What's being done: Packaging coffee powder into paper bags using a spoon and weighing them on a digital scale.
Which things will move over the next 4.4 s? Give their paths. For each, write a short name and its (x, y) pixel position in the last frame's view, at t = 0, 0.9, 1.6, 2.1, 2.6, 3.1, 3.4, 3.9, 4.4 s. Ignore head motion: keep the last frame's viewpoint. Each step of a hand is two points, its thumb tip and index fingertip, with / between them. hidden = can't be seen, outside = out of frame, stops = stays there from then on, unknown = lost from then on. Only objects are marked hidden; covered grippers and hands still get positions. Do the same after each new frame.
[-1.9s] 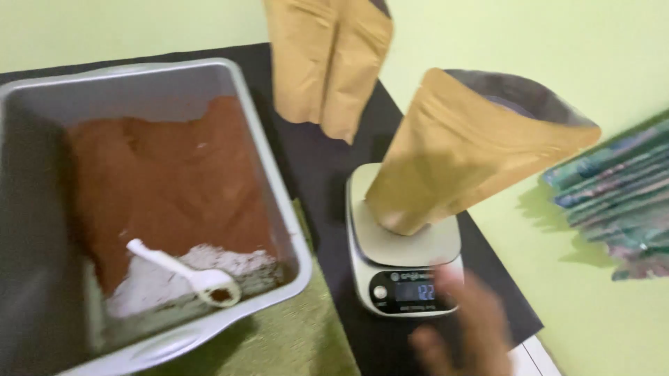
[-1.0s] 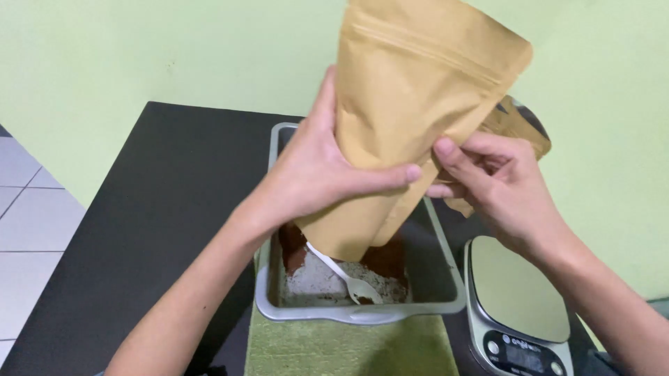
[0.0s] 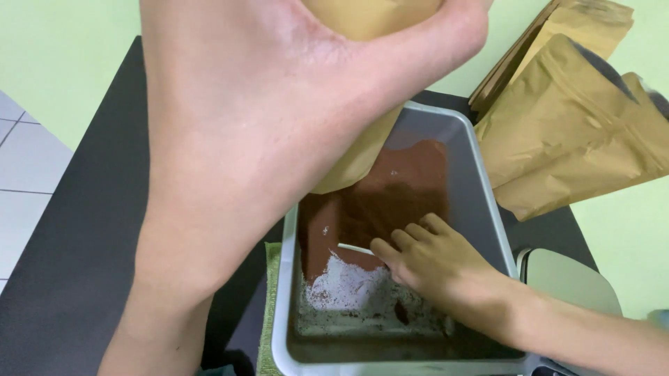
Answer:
brown paper pouch: (366, 21) (389, 54) outside outside outside outside outside (418, 18) (404, 63)
white plastic spoon: (368, 252) (449, 216) (518, 256) (470, 279) (452, 245) (439, 218) (412, 192) (380, 193) (424, 181)
left hand: (400, 77)/outside (473, 137)/outside outside outside outside unknown
right hand: (395, 261)/(386, 250) (429, 211)/(436, 219) (473, 255)/(461, 249) (475, 271)/(458, 259) (453, 320)/(473, 306) (444, 211)/(461, 210) (432, 187)/(429, 194) (405, 192)/(404, 203) (446, 178)/(435, 186)

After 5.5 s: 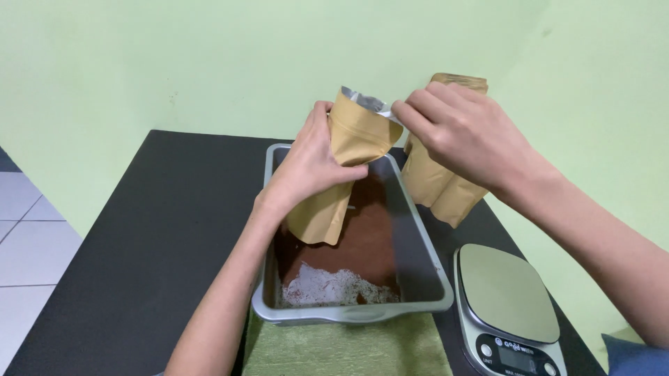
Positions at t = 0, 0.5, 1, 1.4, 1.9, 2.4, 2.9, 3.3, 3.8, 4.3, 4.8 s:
brown paper pouch: (350, 151) (319, 115) (316, 117) (323, 128) (347, 149) (327, 129) (323, 110) (299, 251) outside (425, 338) outside
white plastic spoon: (388, 113) (368, 207) (350, 202) (394, 145) (396, 85) (415, 295) (441, 291) stops
left hand: (369, 167)/(343, 121) (342, 122)/(286, 84) (338, 120)/(285, 82) (348, 134)/(302, 86) (368, 162)/(335, 110) (352, 139)/(309, 87) (357, 116)/(306, 67) outside/(264, 374) outside/(366, 328) outside/(371, 352) outside
right hand: (438, 101)/(415, 117) (395, 209)/(394, 213) (375, 204)/(370, 217) (422, 151)/(424, 169) (466, 86)/(442, 92) (456, 285)/(437, 291) outside outside outside (448, 369)/(446, 358) outside

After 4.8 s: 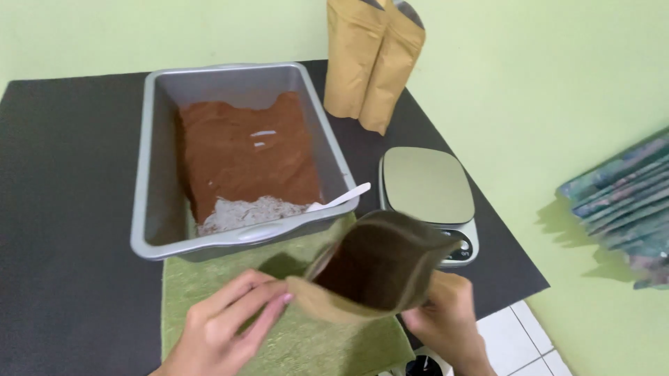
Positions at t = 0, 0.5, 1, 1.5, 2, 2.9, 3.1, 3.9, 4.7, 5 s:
brown paper pouch: (371, 274) (506, 106) (466, 113) (466, 113) (466, 113) (466, 113) (462, 119) (238, 15) (242, 96) (257, 109)
white plastic spoon: (341, 198) (341, 198) (341, 198) (341, 198) (341, 198) (341, 198) (341, 198) (341, 198) (319, 145) (363, 15)
left hand: (287, 306)/(293, 288) (422, 140)/(430, 146) (397, 132)/(398, 135) (377, 140)/(372, 147) (368, 148)/(367, 156) (384, 142)/(384, 151) (381, 123)/(389, 127) (304, 129)/(163, 35) (260, 164)/(217, 82) (259, 169)/(235, 99)
right hand: (414, 293)/(426, 312) (507, 145)/(504, 150) (479, 154)/(488, 137) (508, 156)/(503, 157) (499, 161)/(496, 163) (485, 158)/(478, 153) (471, 154)/(483, 170) (289, 73)/(311, 103) (364, 148)/(347, 135) (405, 30)/(412, 40)

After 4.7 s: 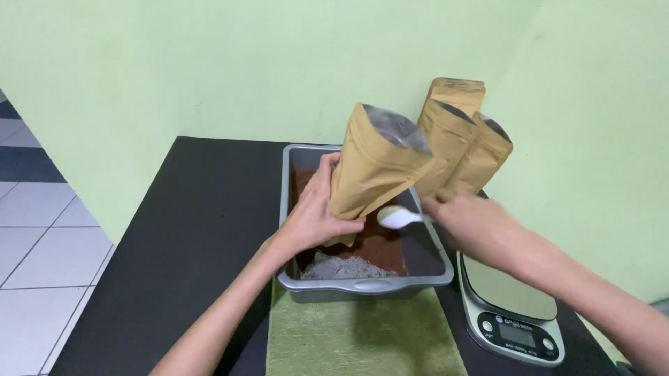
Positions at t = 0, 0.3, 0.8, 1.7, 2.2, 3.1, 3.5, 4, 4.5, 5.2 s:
brown paper pouch: (371, 172) (374, 182) (373, 188) (369, 183) (363, 179) (365, 181) (365, 181) (342, 157) (375, 186) (367, 178)
white plastic spoon: (408, 217) (477, 132) (455, 143) (419, 162) (423, 140) (419, 138) (418, 144) (438, 132) (428, 140) (413, 152)
left hand: (367, 224)/(347, 159) (360, 228)/(353, 172) (362, 237)/(357, 175) (355, 228)/(347, 173) (355, 224)/(339, 172) (356, 228)/(341, 172) (355, 229)/(341, 172) (351, 202)/(316, 157) (360, 231)/(353, 174) (354, 225)/(341, 167)
right hand: (447, 226)/(431, 213) (510, 146)/(510, 151) (411, 169)/(396, 170) (438, 153)/(428, 161) (460, 138)/(449, 136) (451, 130)/(444, 133) (451, 139)/(440, 138) (474, 132)/(467, 125) (408, 171)/(396, 162) (444, 143)/(431, 144)

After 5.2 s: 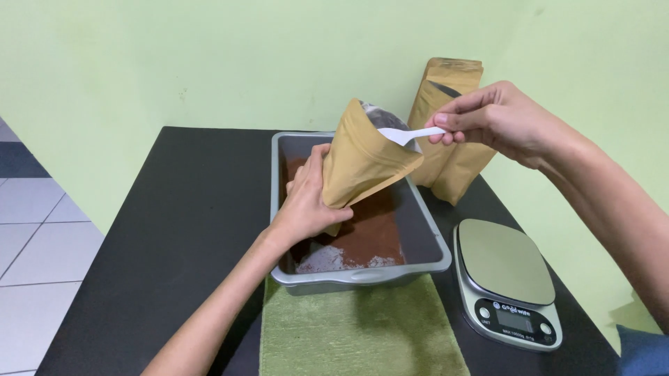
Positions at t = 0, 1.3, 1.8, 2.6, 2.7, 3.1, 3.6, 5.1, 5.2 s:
brown paper pouch: (362, 164) (410, 158) (385, 247) (400, 313) (402, 313) (401, 298) (435, 326) (541, 204) (541, 204)
white plastic spoon: (410, 135) (438, 254) stops
left hand: (350, 213)/(335, 153) (421, 239)/(365, 156) (413, 315)/(346, 249) (421, 368)/(350, 289) (386, 371)/(351, 295) (356, 317)/(352, 315) (377, 341)/(378, 329) unknown
right hand: (442, 125)/(429, 127) (448, 235)/(430, 220) (427, 235)/(409, 235) (458, 272)/(431, 239) (484, 285)/(454, 253) (433, 323)/(425, 318) (462, 335)/(459, 335) (422, 349)/(402, 321) (426, 345)/(405, 319)

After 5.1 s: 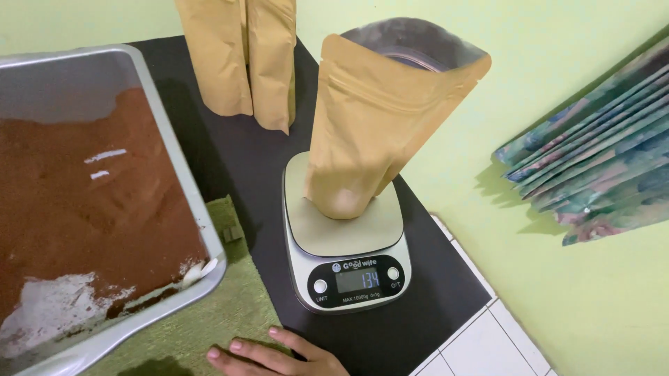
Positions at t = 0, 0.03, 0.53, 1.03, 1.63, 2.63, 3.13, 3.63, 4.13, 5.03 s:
brown paper pouch: (376, 123) (376, 123) (376, 123) (376, 123) (359, 67) outside outside outside outside outside
white plastic spoon: (201, 272) (201, 272) (201, 272) (201, 272) (201, 272) (184, 286) (118, 141) (26, 154) (66, 125) outside
right hand: outside/(210, 358) outside/(210, 357) outside/(230, 372) (423, 235)/(431, 213) (423, 95)/(444, 143) (224, 283)/(230, 270) (171, 107)/(184, 109) (72, 102)/(84, 110) (134, 102)/(159, 99) outside

